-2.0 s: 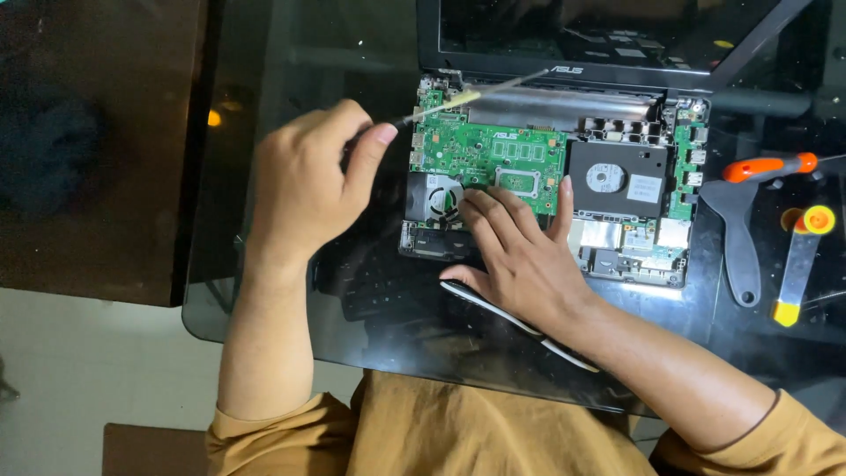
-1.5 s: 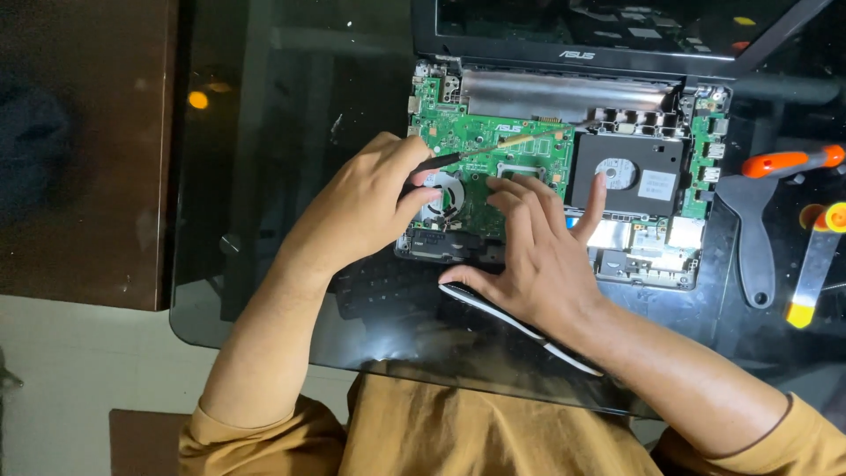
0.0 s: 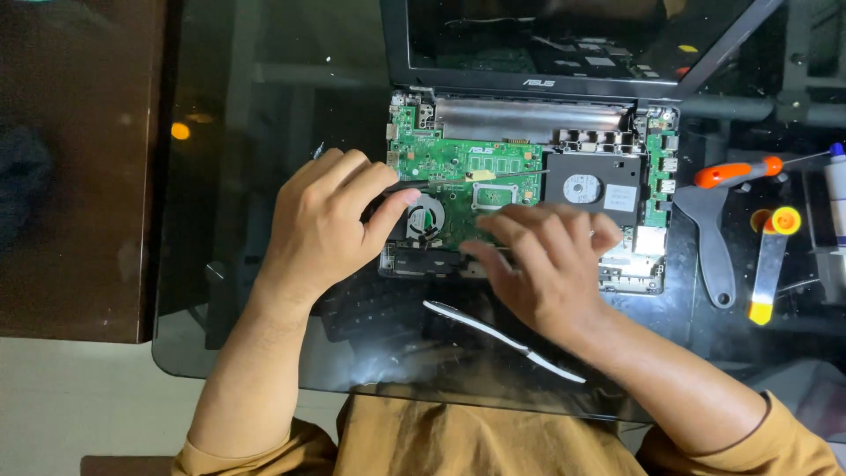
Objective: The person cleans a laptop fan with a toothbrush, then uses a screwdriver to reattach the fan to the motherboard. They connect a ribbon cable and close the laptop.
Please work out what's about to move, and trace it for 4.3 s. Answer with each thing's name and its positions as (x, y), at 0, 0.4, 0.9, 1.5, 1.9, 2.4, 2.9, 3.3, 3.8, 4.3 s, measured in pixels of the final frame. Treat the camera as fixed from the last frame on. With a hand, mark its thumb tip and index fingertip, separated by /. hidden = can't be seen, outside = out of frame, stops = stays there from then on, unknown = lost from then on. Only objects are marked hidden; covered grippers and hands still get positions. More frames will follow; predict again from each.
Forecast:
black screwdriver with yellow tape: (447, 181) (454, 204) (454, 205) (449, 191) (412, 199) (415, 194) (421, 193) (349, 161) (373, 185) (381, 184)
left hand: (417, 189)/(389, 189) (435, 210)/(407, 204) (439, 213)/(409, 210) (419, 198)/(394, 200) (376, 197)/(350, 210) (380, 195)/(354, 208) (389, 195)/(382, 190) (309, 156)/(304, 163) (340, 157)/(350, 176) (331, 151)/(347, 176)
right hand: (462, 238)/(484, 217) (493, 209)/(499, 195) (495, 200)/(503, 205) (513, 210)/(515, 209) (530, 192)/(574, 174) (522, 199)/(566, 178) (515, 201)/(565, 175) (453, 272)/(469, 223) (434, 290)/(438, 216) (434, 290)/(440, 216)

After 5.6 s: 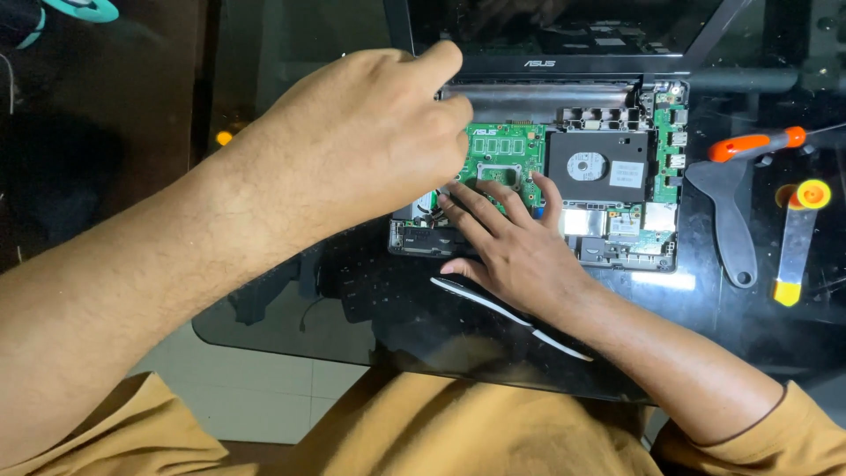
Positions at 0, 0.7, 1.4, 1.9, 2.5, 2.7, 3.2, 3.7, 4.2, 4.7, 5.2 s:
black screwdriver with yellow tape: hidden hidden hidden hidden hidden hidden (342, 201) (347, 225) (352, 221) (328, 194) (303, 165)
left hand: (405, 115)/(403, 148) (376, 113)/(385, 147) (406, 114)/(394, 160) (385, 112)/(380, 152) (370, 119)/(366, 138) (423, 140)/(396, 167) (292, 182)/(284, 209) (279, 220)/(290, 245) (284, 211)/(291, 245) (365, 227)/(365, 262) (366, 210)/(356, 243)

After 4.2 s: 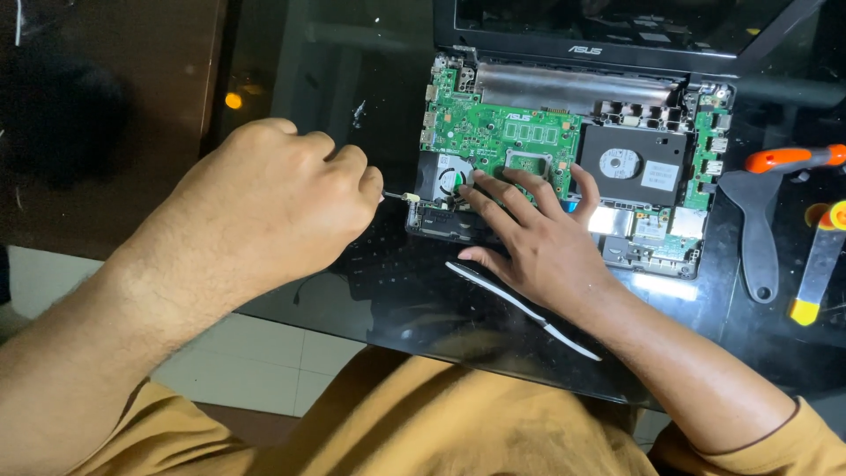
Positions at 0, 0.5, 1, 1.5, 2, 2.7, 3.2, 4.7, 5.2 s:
black screwdriver with yellow tape: (387, 194) (366, 162) (343, 129) (319, 94) (371, 156) (397, 147) stops
silver ribbon cable with blue tip: (605, 219) (605, 219) (605, 219) (605, 219) (605, 219) (589, 214) (620, 219) (584, 212) (588, 211)
left hand: (313, 177)/(318, 213) (395, 202)/(391, 239) (398, 185)/(384, 218) (302, 133)/(295, 128) (357, 188)/(353, 186) (441, 179)/(427, 163) (536, 212)/(566, 205) (528, 209)/(549, 192) (529, 211)/(550, 194)
right hand: (456, 250)/(463, 188) (455, 248)/(474, 196) (457, 250)/(464, 191) (496, 247)/(498, 173) (672, 216)/(709, 238) (580, 247)/(597, 202) (599, 237)/(615, 203) (577, 220)/(581, 194) (579, 217)/(584, 191)

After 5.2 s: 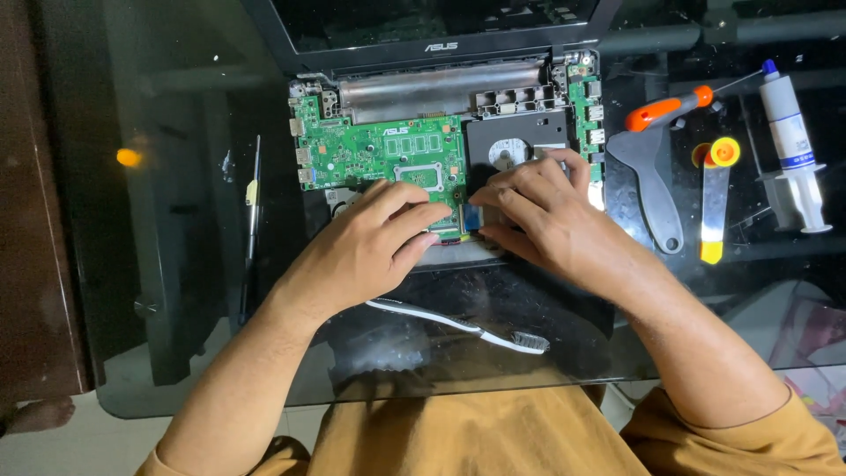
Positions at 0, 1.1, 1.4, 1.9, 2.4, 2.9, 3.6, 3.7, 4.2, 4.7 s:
silver ribbon cable with blue tip: (489, 217) (486, 219) (488, 218) (488, 217) (496, 215) (499, 216) (504, 217) (515, 219) stops
left hand: (431, 233)/(446, 211) (432, 238)/(444, 214) (433, 237)/(445, 213) (435, 238)/(445, 214) (435, 236)/(454, 213) (433, 238)/(459, 217) (436, 237)/(461, 223) (434, 236)/(459, 227) (430, 240)/(460, 228) (520, 244)/(543, 237)
right hand: (482, 225)/(478, 199) (482, 229)/(477, 205) (480, 233)/(475, 204) (478, 231)/(475, 204) (480, 229)/(481, 188) (481, 228)/(504, 206) (492, 231)/(507, 189) (546, 194)/(570, 155) (636, 256)/(655, 220) (557, 295)/(582, 230)

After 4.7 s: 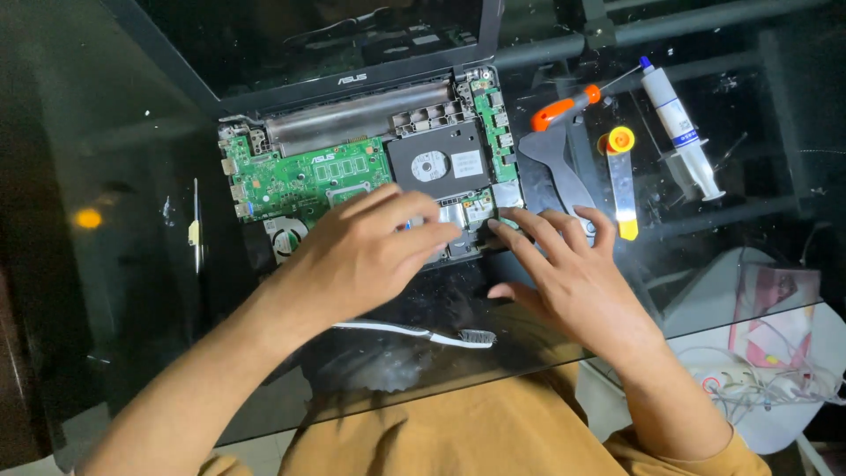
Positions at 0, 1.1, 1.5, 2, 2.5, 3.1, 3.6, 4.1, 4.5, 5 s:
left hand: (437, 244)/(455, 234) (484, 195)/(483, 197) (479, 184)/(484, 190) (478, 183)/(484, 194) (476, 189)/(475, 201) (465, 184)/(472, 203) (460, 185)/(477, 199) (461, 188)/(478, 195) (460, 188)/(472, 196) (462, 187)/(472, 197)
right hand: (488, 288)/(497, 224) (490, 265)/(502, 221) (503, 261)/(510, 204) (494, 260)/(506, 197) (491, 259)/(501, 198) stops

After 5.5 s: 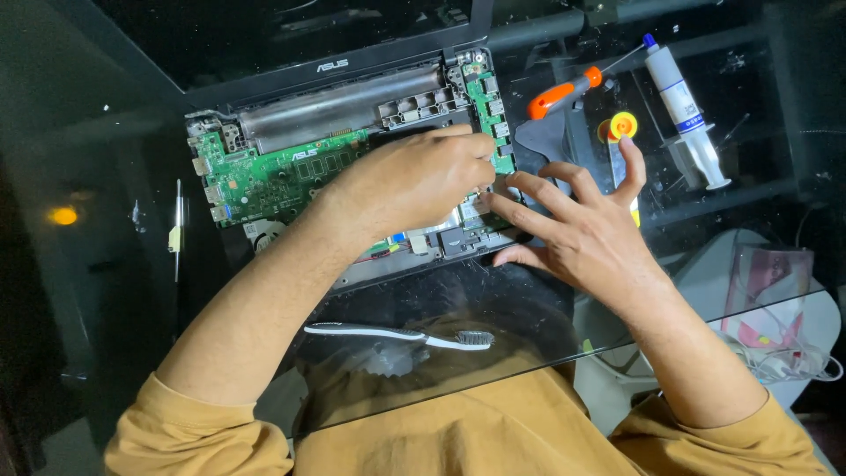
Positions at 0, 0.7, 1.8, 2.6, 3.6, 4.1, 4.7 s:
left hand: (452, 183)/(465, 192) (468, 170)/(465, 179) (469, 188)/(465, 192) (460, 176)/(476, 177) (423, 106)/(460, 99) (422, 107)/(472, 89) (385, 331)/(386, 310)
right hand: (484, 257)/(490, 195) (482, 255)/(486, 195) (489, 253)/(494, 177) (495, 238)/(506, 164) (500, 240)/(501, 172) (497, 240)/(502, 175) (521, 226)/(536, 204)

